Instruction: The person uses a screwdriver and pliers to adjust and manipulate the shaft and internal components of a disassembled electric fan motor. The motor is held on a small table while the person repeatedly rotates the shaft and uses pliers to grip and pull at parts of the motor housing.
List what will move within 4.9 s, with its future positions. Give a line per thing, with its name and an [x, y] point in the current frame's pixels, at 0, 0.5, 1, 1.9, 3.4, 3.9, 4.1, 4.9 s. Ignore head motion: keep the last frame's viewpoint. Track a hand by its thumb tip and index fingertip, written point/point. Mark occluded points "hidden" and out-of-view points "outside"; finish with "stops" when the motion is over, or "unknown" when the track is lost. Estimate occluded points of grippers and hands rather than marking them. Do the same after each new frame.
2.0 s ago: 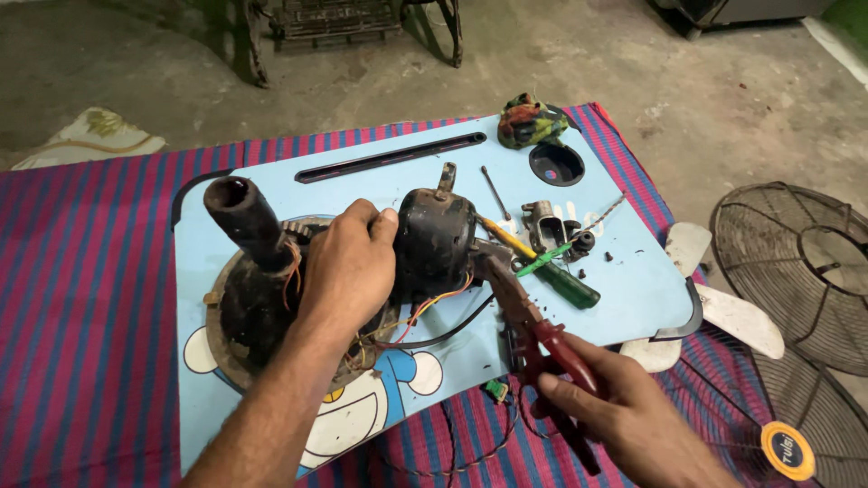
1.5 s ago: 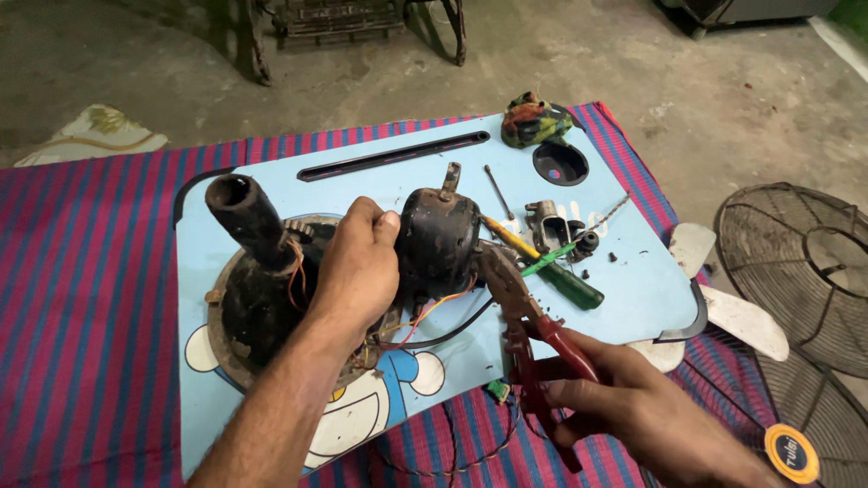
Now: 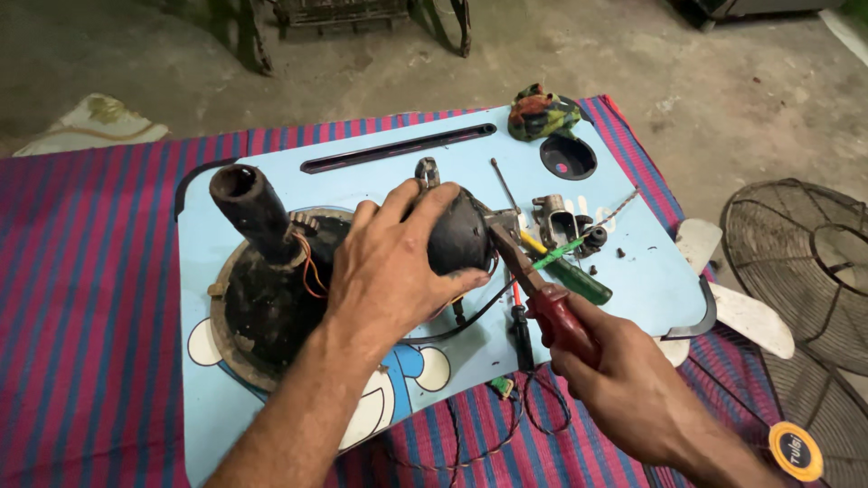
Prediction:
red-handled pliers: [547, 297] [550, 298] [562, 295] [562, 290] [572, 306] [570, 308] [569, 299] [562, 296]
left hand: [479, 290]/[451, 186] [464, 296]/[453, 198] [457, 305]/[468, 195] [447, 308]/[476, 200] [444, 308]/[476, 201] [440, 312]/[476, 208] [441, 312]/[472, 206] [446, 309]/[469, 201]
right hand: [560, 360]/[552, 325] [568, 341]/[550, 276] [599, 350]/[562, 291] [608, 352]/[570, 259] [609, 331]/[577, 324] [587, 332]/[585, 346] [590, 334]/[581, 319] [592, 350]/[557, 288]

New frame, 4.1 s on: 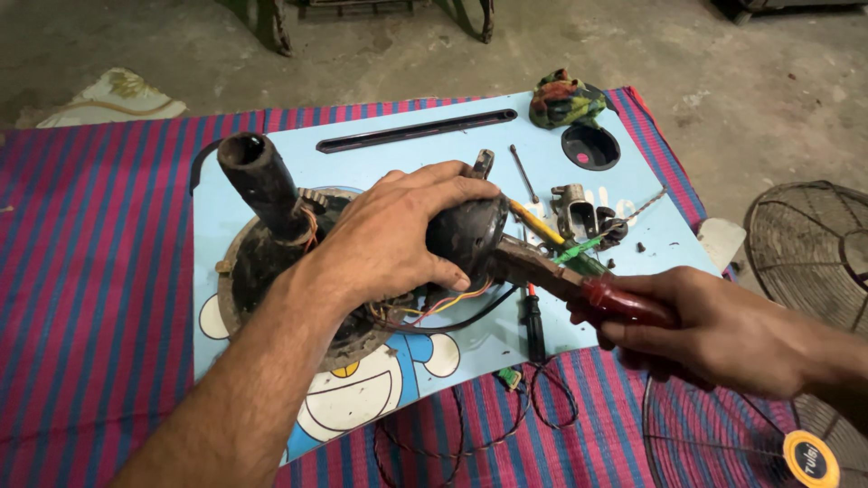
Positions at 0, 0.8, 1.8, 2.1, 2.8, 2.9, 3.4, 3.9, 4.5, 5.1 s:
red-handled pliers: [590, 294] [583, 290] [585, 285] [583, 296] [588, 292] [584, 287] [583, 313] [588, 289] [581, 282] [592, 301]
right hand: [611, 330]/[602, 315] [612, 347]/[578, 282] [635, 327]/[593, 243] [615, 348]/[586, 285] [629, 335]/[625, 316] [645, 345]/[612, 272] [596, 353]/[583, 308] [619, 325]/[599, 297] [626, 325]/[591, 247] [612, 309]/[603, 348]

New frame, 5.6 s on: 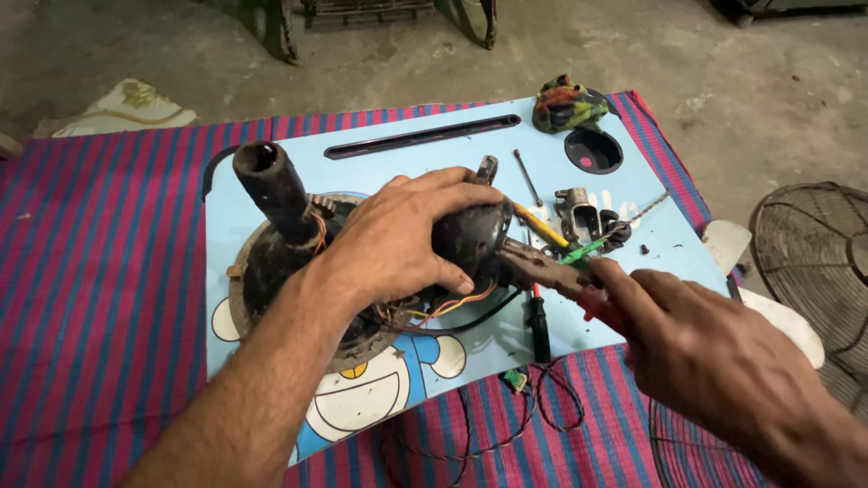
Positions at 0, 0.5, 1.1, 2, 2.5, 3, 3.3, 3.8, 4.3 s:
red-handled pliers: [590, 289] [581, 307] [568, 242] [557, 237] [570, 252] stops
left hand: [463, 302]/[498, 197] [475, 300]/[498, 189] [479, 290]/[457, 157] [415, 234]/[408, 230] [416, 235]/[408, 235] [417, 235]/[410, 230] [415, 233]/[413, 232] [419, 239]/[404, 230] [497, 254]/[451, 160]
right hand: [629, 326]/[601, 258] [600, 357]/[585, 305] [563, 281]/[584, 213] [545, 280]/[549, 218] [519, 256]/[528, 257] [509, 236]/[516, 256] [512, 239]/[520, 251] [524, 240]/[519, 237] [564, 284]/[567, 260]

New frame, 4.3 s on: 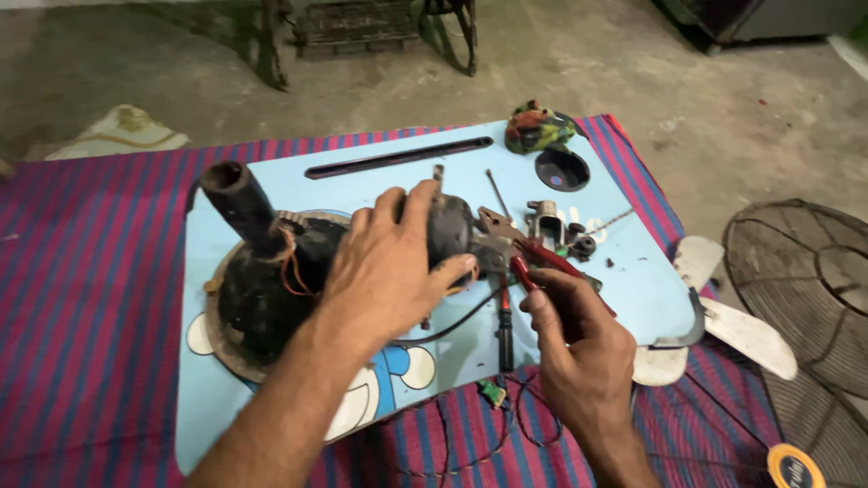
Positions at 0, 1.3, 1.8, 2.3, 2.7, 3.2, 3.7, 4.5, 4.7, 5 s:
black fan motor: [443, 241] [449, 233] [451, 231] [449, 232] [449, 231] [452, 232] [447, 225] stops
left hand: [471, 267]/[426, 180] [471, 249]/[427, 185] [470, 254]/[434, 185] [463, 279]/[431, 195] [473, 272]/[423, 194] [473, 272]/[433, 190] [472, 265]/[425, 182] [458, 261]/[430, 172] stops
right hand: [535, 294]/[538, 272] [444, 383]/[450, 358] [437, 389]/[439, 369] [435, 383]/[437, 358] [460, 327]/[468, 302] [492, 287]/[515, 215] [478, 294]/[503, 217] [482, 309]/[495, 232] [503, 273]/[497, 220] [500, 225]/[503, 180]

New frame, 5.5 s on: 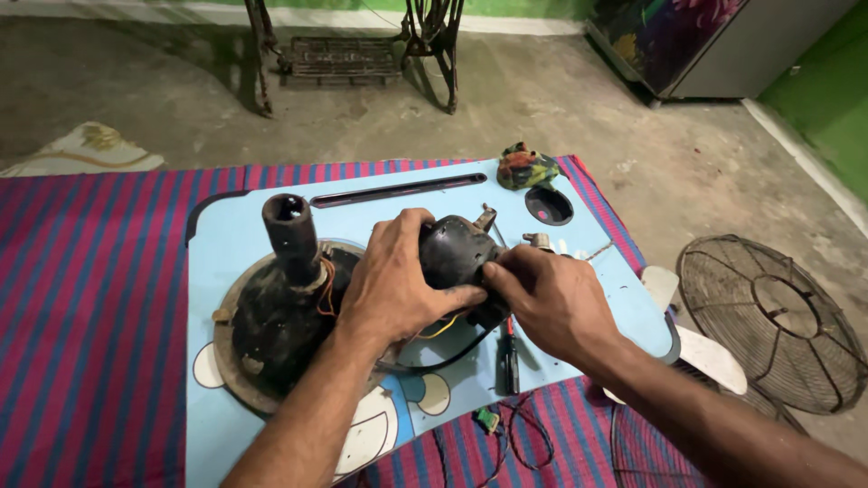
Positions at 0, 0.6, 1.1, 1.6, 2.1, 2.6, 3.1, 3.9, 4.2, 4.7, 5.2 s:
red-handled pliers: [547, 301] [547, 301] [547, 301] [534, 295] [555, 272] [554, 298] [565, 297] [558, 331] [559, 326] [553, 335] [563, 338]
right hand: [492, 270]/[500, 271] [492, 269]/[499, 268] [548, 271]/[557, 254] [540, 332]/[544, 280] [553, 306]/[572, 274] [559, 311]/[554, 335] [574, 338]/[589, 361] [590, 369]/[565, 360] [585, 350]/[564, 362] [588, 343]/[548, 342] [592, 334]/[546, 357]

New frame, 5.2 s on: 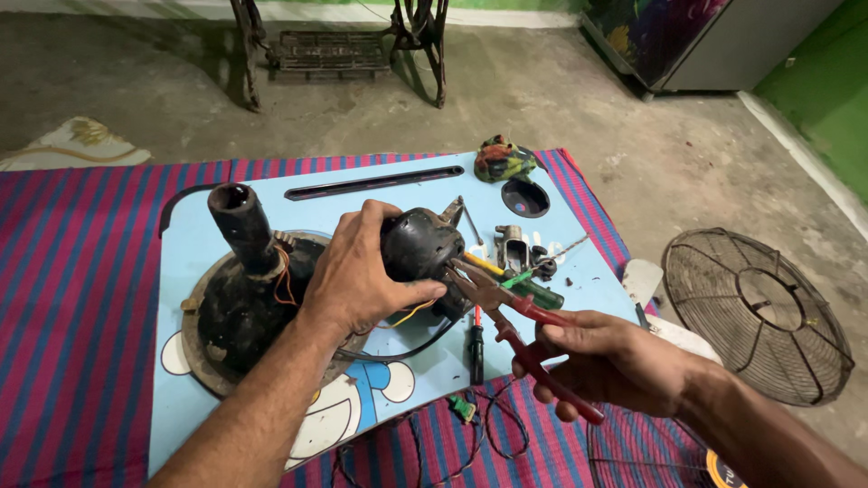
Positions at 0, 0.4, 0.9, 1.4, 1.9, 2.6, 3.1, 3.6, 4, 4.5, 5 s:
red-handled pliers: [521, 323] [518, 312] [521, 303] [510, 321] [523, 324] [524, 322] [523, 314] [519, 307] [522, 305] [523, 318] [533, 253]
right hand: [549, 318]/[508, 342] [530, 362]/[510, 325] [571, 337]/[532, 276] [537, 357]/[501, 307] [557, 353]/[522, 314] [555, 338]/[521, 303] [534, 346]/[530, 344] [529, 332]/[521, 296] [549, 336]/[529, 277] [543, 348]/[525, 340] [547, 305]/[546, 242]

